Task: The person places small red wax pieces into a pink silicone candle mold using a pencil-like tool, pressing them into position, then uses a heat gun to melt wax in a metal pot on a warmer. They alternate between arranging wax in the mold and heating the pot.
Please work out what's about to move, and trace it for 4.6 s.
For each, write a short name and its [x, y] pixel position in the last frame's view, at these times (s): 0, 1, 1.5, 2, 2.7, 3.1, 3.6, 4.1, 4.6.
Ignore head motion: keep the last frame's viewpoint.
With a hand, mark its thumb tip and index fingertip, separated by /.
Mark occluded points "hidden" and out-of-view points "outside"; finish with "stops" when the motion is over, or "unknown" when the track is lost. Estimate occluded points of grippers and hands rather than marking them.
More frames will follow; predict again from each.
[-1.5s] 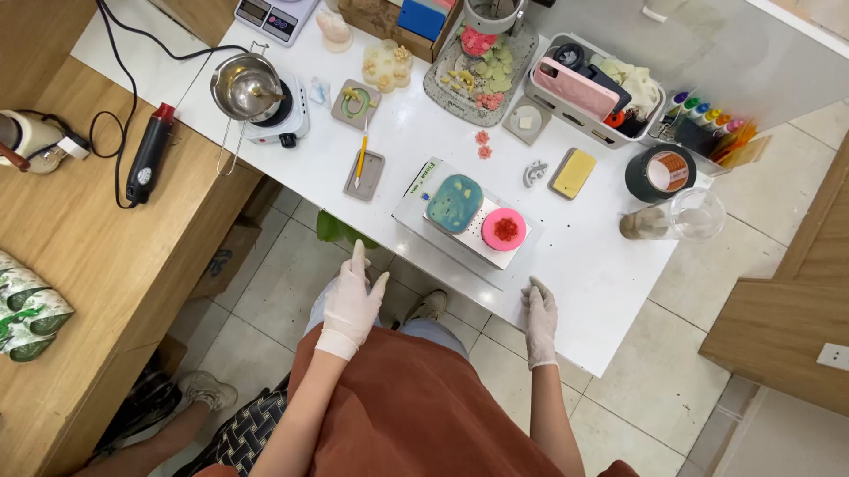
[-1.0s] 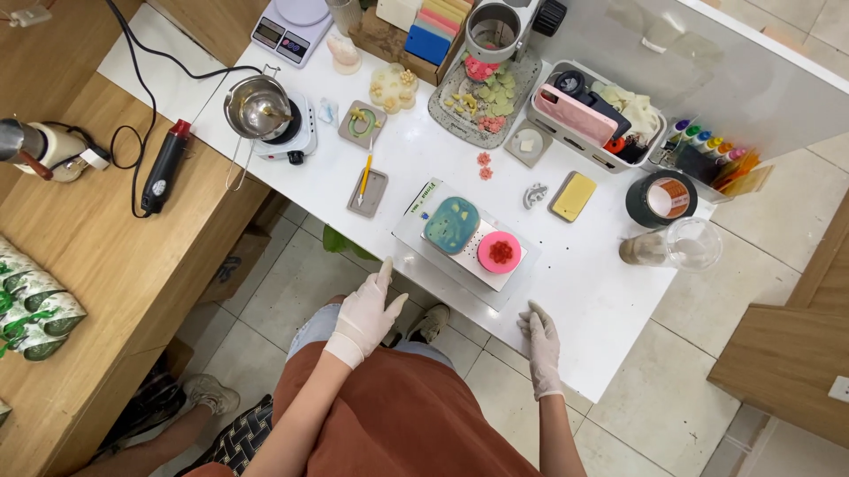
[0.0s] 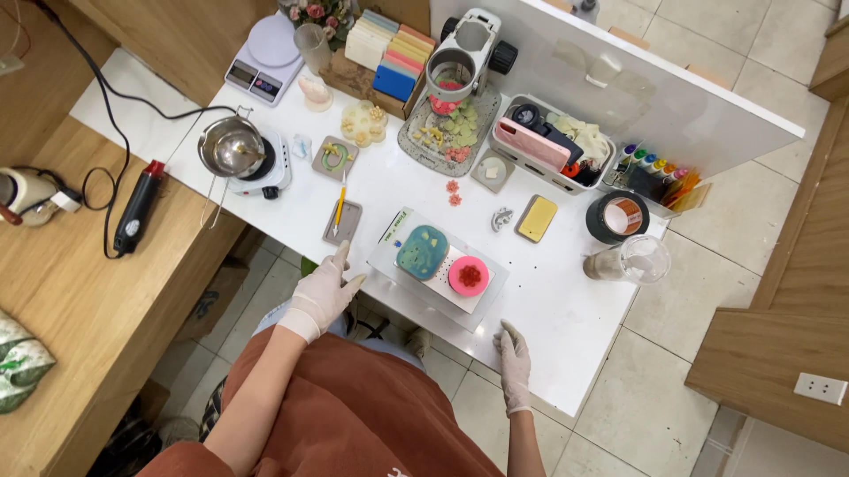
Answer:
small yellow wax piece: [330, 150] [330, 150] [330, 150] [330, 150] [334, 146] [343, 153] [289, 163] [301, 173] [390, 135]
left hand: [361, 278]/[344, 242] [273, 256]/[271, 243] [260, 245]/[261, 238] [272, 267]/[275, 257] [270, 258]/[271, 250] [266, 260]/[269, 250] [282, 263]/[287, 253] [291, 256]/[296, 245] [313, 249]/[324, 243]
right hand: [504, 334]/[502, 323] [508, 313]/[505, 312] [355, 194]/[366, 182] [349, 159]/[355, 148] [347, 144]/[347, 136] [351, 155]/[351, 151] [286, 172]/[299, 169] [302, 187]/[310, 178] [403, 149]/[411, 144]

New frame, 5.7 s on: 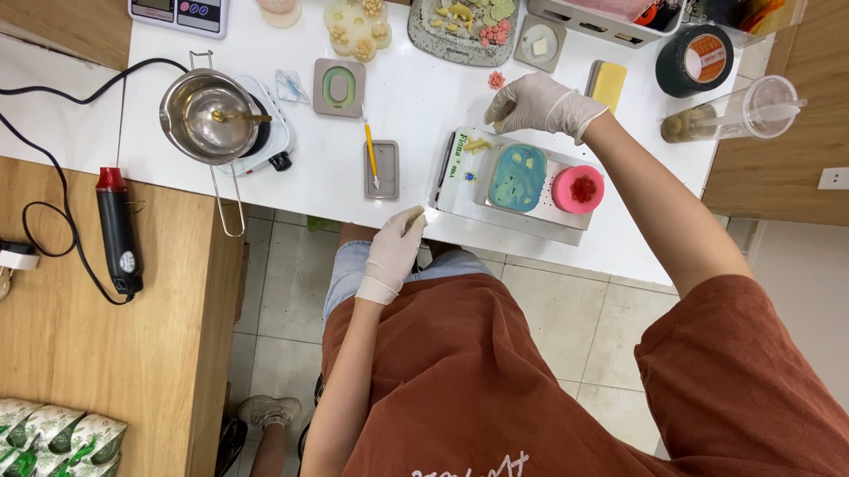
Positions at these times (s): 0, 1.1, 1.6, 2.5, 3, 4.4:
yellow pencil-like craft tool: [371, 151] [371, 151] [370, 144] [526, 221] [667, 197] [649, 142]
left hand: [421, 220]/[418, 209] [412, 225]/[412, 214] [378, 247]/[377, 233] [369, 269]/[375, 252] [541, 264]/[529, 206] [549, 252]/[530, 188]
right hand: [502, 133]/[493, 118] [511, 134]/[503, 119] [361, 155]/[377, 146] [491, 208]/[513, 179] [646, 183]/[635, 173] [613, 146]/[602, 150]

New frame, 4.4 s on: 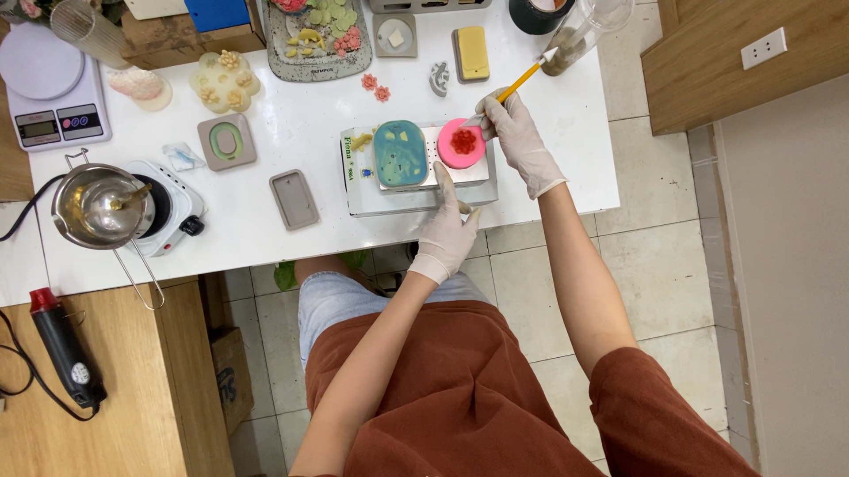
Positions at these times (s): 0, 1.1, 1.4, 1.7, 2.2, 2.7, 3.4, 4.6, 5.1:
yellow pencil-like craft tool: [517, 83] [486, 61] [491, 60] [518, 72] [528, 97] [526, 96] [537, 112] [537, 127] [532, 140]
right hand: [489, 100]/[484, 107] [471, 87]/[470, 97] [477, 84]/[475, 97] [494, 86]/[491, 98] [501, 103]/[496, 110] [500, 105]/[494, 113] [509, 113]/[502, 116] [515, 122]/[507, 125] [509, 135]/[504, 138]

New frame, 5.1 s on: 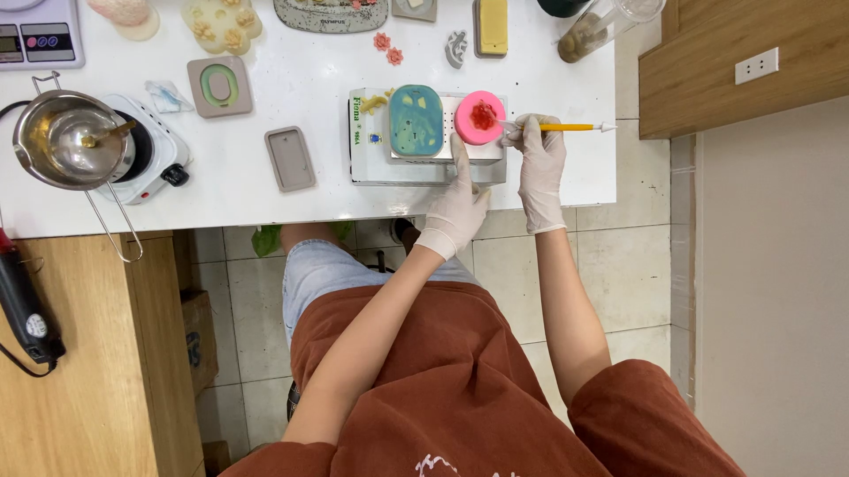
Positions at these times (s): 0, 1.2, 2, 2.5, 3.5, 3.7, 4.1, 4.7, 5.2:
yellow pencil-like craft tool: [557, 127] [520, 178] [532, 167] [528, 164] [530, 163] [541, 160] [547, 159] [532, 155] [544, 152]
right hand: [531, 120]/[525, 122] [496, 152]/[501, 157] [509, 140]/[508, 146] [503, 139]/[504, 146] [504, 137]/[506, 144] [517, 134]/[517, 140] [520, 134]/[520, 141] [505, 133]/[505, 137] [521, 127]/[516, 131]

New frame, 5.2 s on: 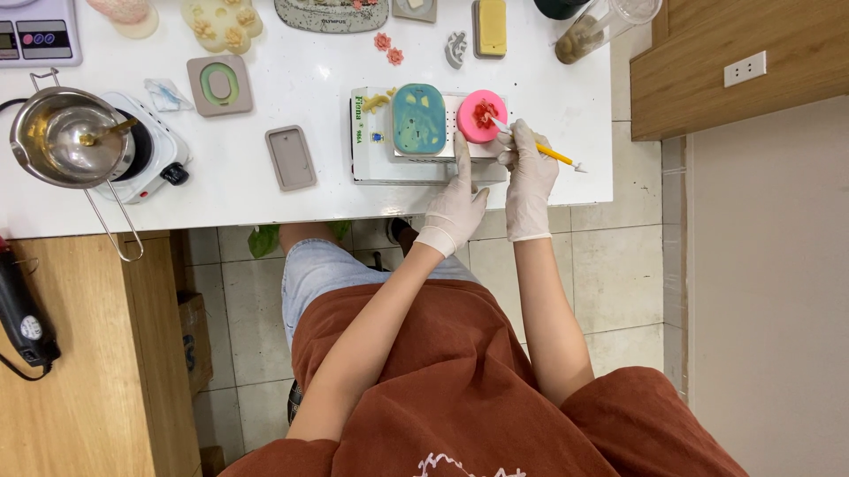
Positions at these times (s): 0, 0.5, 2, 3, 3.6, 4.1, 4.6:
yellow pencil-like craft tool: [544, 150] [540, 149] [557, 144] [215, 49] [81, 117] [96, 109] [141, 133]
steel melting pot with wire handle: [68, 138] [68, 138] [68, 138] [68, 138] [68, 138] [68, 138] [83, 149]
left hand: [485, 193]/[452, 133] [485, 194]/[453, 134] [486, 193]/[457, 136] [322, 300]/[253, 260] [264, 324]/[191, 311] [220, 318]/[141, 315] [125, 208]/[138, 206]
right hand: [521, 124]/[516, 129] [514, 128]/[513, 130] [530, 119]/[528, 119] [147, 46]/[159, 51] [48, 144]/[72, 144] [64, 130]/[74, 120] [108, 147]/[119, 144]

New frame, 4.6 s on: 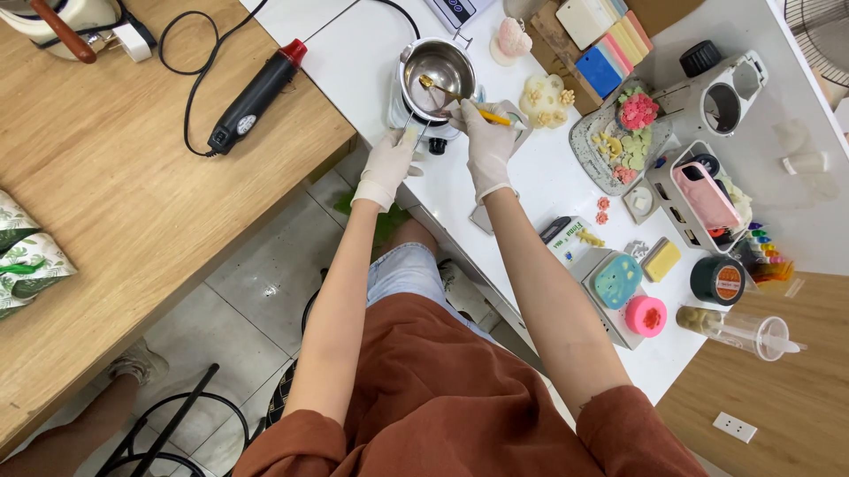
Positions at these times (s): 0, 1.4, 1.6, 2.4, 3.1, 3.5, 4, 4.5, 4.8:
yellow pencil-like craft tool: [488, 115] [477, 149] [481, 156] [612, 376] [656, 362] [661, 354] [660, 353] [668, 355] [676, 362]
steel melting pot with wire handle: [436, 80] [435, 73] [436, 71] [514, 93] stops
left hand: [412, 128]/[402, 128] [405, 127]/[419, 145] [409, 123]/[426, 144] [464, 200]/[458, 174] [579, 295]/[587, 269] [575, 297]/[584, 272] [567, 296]/[577, 270] stops
right hand: [466, 102]/[466, 104] [458, 141]/[463, 133] [463, 151]/[466, 142] [597, 350]/[596, 347] [654, 339]/[652, 337] [656, 330]/[654, 332] [656, 329]/[655, 330] [665, 331]/[664, 333] [673, 337]/[672, 339]

